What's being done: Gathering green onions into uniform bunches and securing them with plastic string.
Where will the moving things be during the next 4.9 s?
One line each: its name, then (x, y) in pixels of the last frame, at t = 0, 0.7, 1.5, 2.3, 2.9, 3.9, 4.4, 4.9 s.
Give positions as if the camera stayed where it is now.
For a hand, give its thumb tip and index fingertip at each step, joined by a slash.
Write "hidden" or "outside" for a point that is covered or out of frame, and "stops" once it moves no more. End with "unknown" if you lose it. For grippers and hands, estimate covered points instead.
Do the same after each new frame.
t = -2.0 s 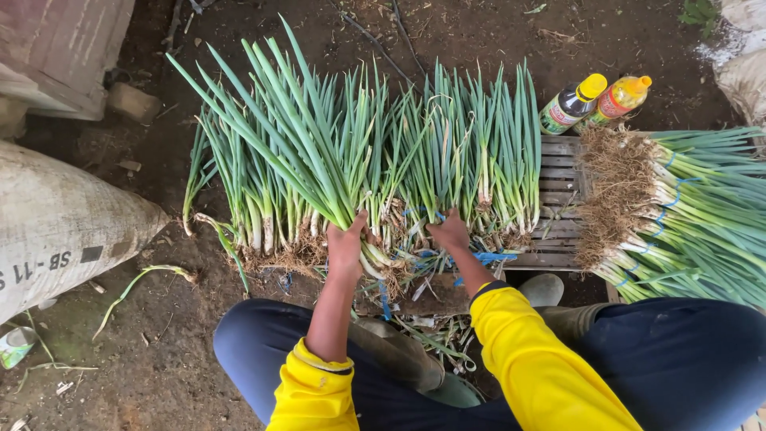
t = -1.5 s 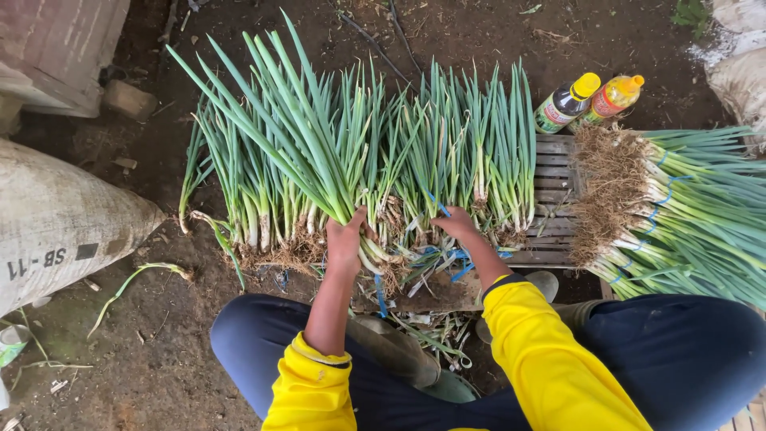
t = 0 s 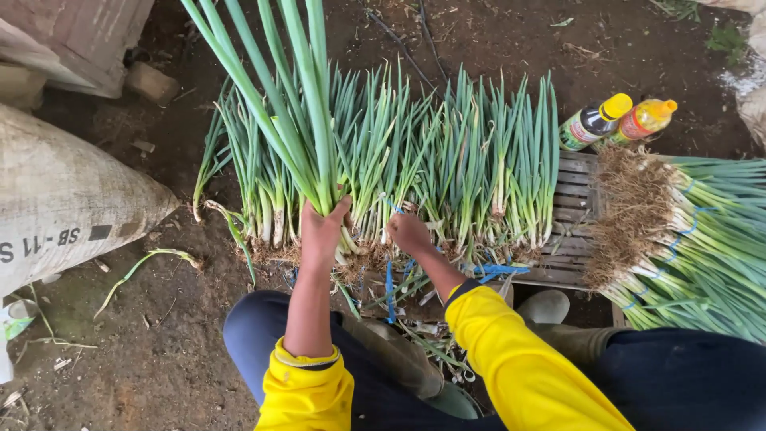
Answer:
bunch of green onions: (302, 150) (303, 144) (387, 161) (385, 165) (394, 172) (375, 171) (369, 173) (376, 170)
blue plastic string: (394, 206) (406, 205) hidden (455, 229) (449, 228) (470, 203) (455, 252) (492, 248)
left hand: (345, 196)/(341, 188) (335, 198)/(335, 195) (394, 210)/(403, 227) (430, 229)/(407, 217) (435, 236)/(421, 225) (422, 229)/(398, 221) (409, 213)/(406, 213) (414, 225)/(416, 218)
right hand: (386, 223)/(390, 226) (377, 227)/(389, 225) (475, 242)/(475, 234) (438, 263)/(440, 253) (437, 267)/(436, 262) (456, 270)/(456, 251) (463, 282)/(461, 284) (486, 250)/(484, 257)

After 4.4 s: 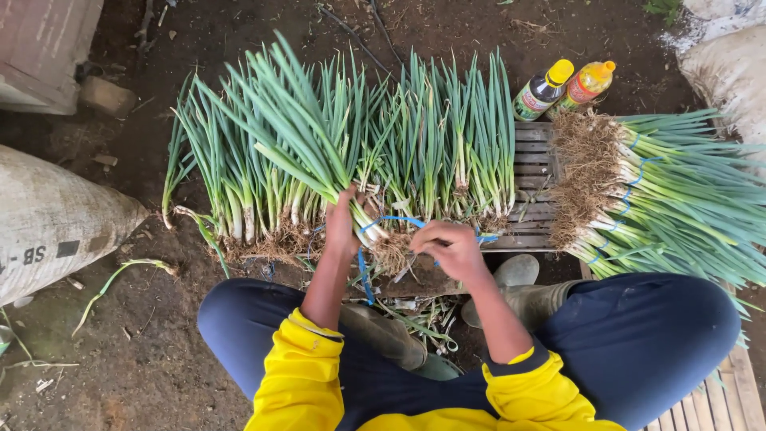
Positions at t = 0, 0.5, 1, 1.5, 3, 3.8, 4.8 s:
bunch of green onions: (314, 153) (322, 150) (400, 163) (463, 171) (455, 189) (457, 200) (456, 216)
blue plastic string: (405, 220) (442, 214) (437, 221) (415, 206) (516, 165) (601, 122) (592, 126)
left hand: (357, 188)/(356, 189) (365, 200)/(368, 193) (434, 227)/(432, 236) (445, 260)/(429, 224) (420, 257)/(410, 265) (423, 264)/(409, 268) (414, 275)/(399, 252)
right hand: (413, 247)/(412, 248) (436, 216)/(436, 223) (427, 218)/(426, 196) (440, 230)/(454, 214) (536, 158)/(532, 159) (633, 142)/(617, 139) (608, 128)/(594, 118)

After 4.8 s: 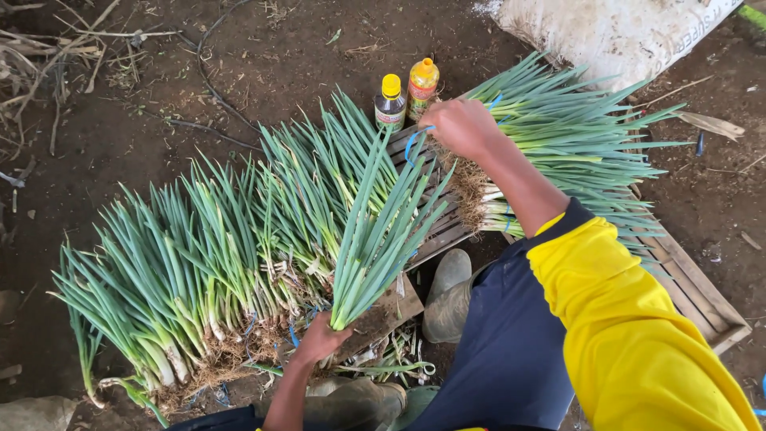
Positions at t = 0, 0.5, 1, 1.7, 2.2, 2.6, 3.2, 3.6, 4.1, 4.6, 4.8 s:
bunch of green onions: (369, 254) (371, 254) (335, 241) (330, 240) (346, 239) (355, 242) (330, 239) (258, 269) (252, 257) (222, 250) (185, 259)
blue plastic string: (419, 134) (442, 101) (430, 125) (407, 188) (400, 174) (397, 176) (439, 133) (402, 203) (361, 289) (346, 257) (349, 238)
left hand: (354, 330)/(335, 313) (358, 330)/(336, 312) (355, 317)/(320, 307) (352, 317)/(350, 318) (354, 325)/(350, 324) (363, 322)/(364, 323) (355, 312)/(361, 309) (322, 301)/(321, 307) (316, 294)/(315, 300) (293, 288)/(278, 301) (247, 306)/(248, 303)
right hand: (432, 130)/(417, 127) (483, 98)/(459, 98) (431, 135)/(436, 127) (411, 189)/(400, 192) (400, 177)/(396, 173) (401, 171)/(403, 172) (445, 150)/(452, 141) (418, 202)/(412, 198) (353, 284)/(353, 280) (357, 259)/(352, 253) (363, 244)/(357, 250)

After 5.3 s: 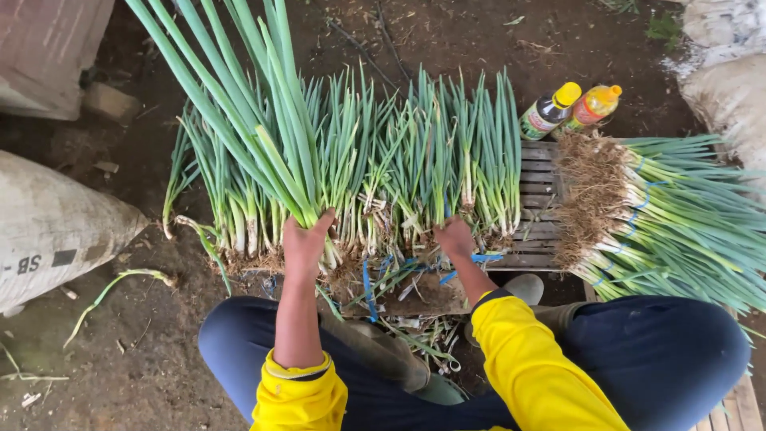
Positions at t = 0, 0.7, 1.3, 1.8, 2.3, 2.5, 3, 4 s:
bunch of green onions: (278, 156) (235, 157) (246, 159) (244, 113) (236, 93) (237, 99) (257, 106) (315, 140)
blue plastic string: (446, 215) (376, 220) (400, 217) (351, 218) (344, 212) (351, 207) (378, 205) (396, 198)
left hand: (333, 212)/(297, 221) (292, 204)/(298, 209) (309, 206)/(311, 211) (294, 170)/(294, 174) (285, 151)/(287, 159) (288, 146)/(291, 152) (308, 174)/(307, 183) (350, 197)/(339, 196)
right hand: (435, 226)/(444, 226) (369, 237)/(379, 245) (393, 234)/(405, 240) (348, 231)/(347, 230) (337, 229)/(345, 218) (333, 223)/(340, 218) (363, 218)/(379, 210) (378, 246)/(381, 225)

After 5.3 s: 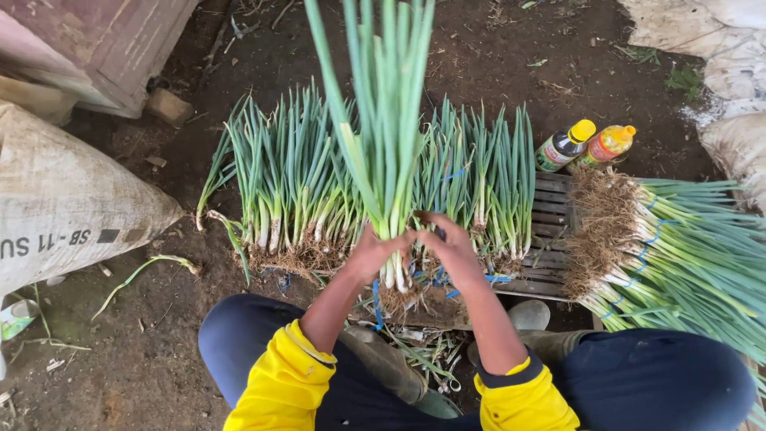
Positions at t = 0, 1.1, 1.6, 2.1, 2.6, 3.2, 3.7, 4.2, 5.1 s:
bunch of green onions: (385, 162) (426, 188) (455, 214) (456, 215) (456, 219) (462, 223) (458, 223) (436, 208) (483, 223)
blue plastic string: (448, 178) (492, 175) (478, 186) (468, 221) (517, 172) (500, 205) (521, 180) (466, 252) hidden
left hand: (412, 232)/(403, 240) (431, 278)/(429, 278) (436, 300)/(436, 300) (436, 297)/(437, 297) (445, 297)/(449, 295) (447, 299)/(445, 300) (450, 296)/(448, 298) (431, 278)/(423, 276) (447, 300)/(441, 259)
right hand: (416, 228)/(415, 215) (488, 209)/(485, 206) (477, 222)/(476, 219) (486, 235)/(488, 234) (519, 200)/(520, 202) (486, 234)/(482, 224) (518, 204)/(522, 212) (474, 255)/(472, 257) (435, 274)/(434, 253)

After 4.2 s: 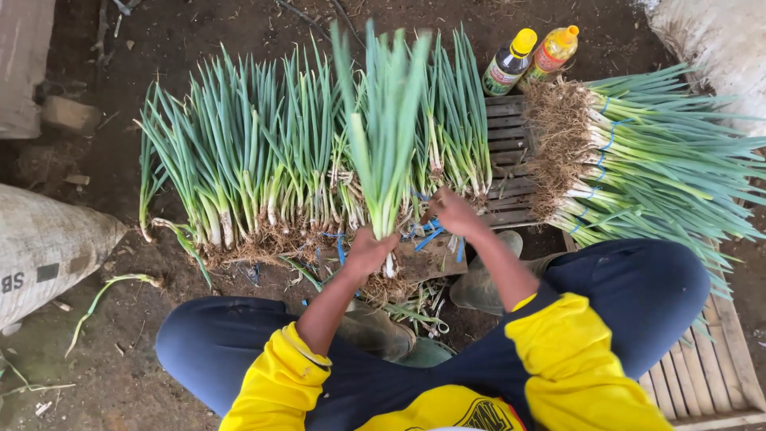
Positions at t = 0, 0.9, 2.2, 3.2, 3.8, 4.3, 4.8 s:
bunch of green onions: (383, 162) (432, 168) (378, 152) (386, 163) (393, 167) stops
blue plastic string: (425, 201) hidden (391, 221) (382, 231) (385, 231) (387, 227) (390, 227)
left hand: (393, 236)/(387, 235) (410, 256)/(399, 214) (379, 228)/(379, 234) (402, 243)/(387, 246) (389, 245)/(385, 230) (386, 237)/(382, 234) (385, 235)/(385, 231)
right hand: (432, 202)/(432, 204) (397, 231)/(394, 209) (400, 226)/(397, 221) (387, 233)/(384, 228) (393, 235)/(388, 233) (392, 234)/(392, 229) (391, 231)/(391, 227)

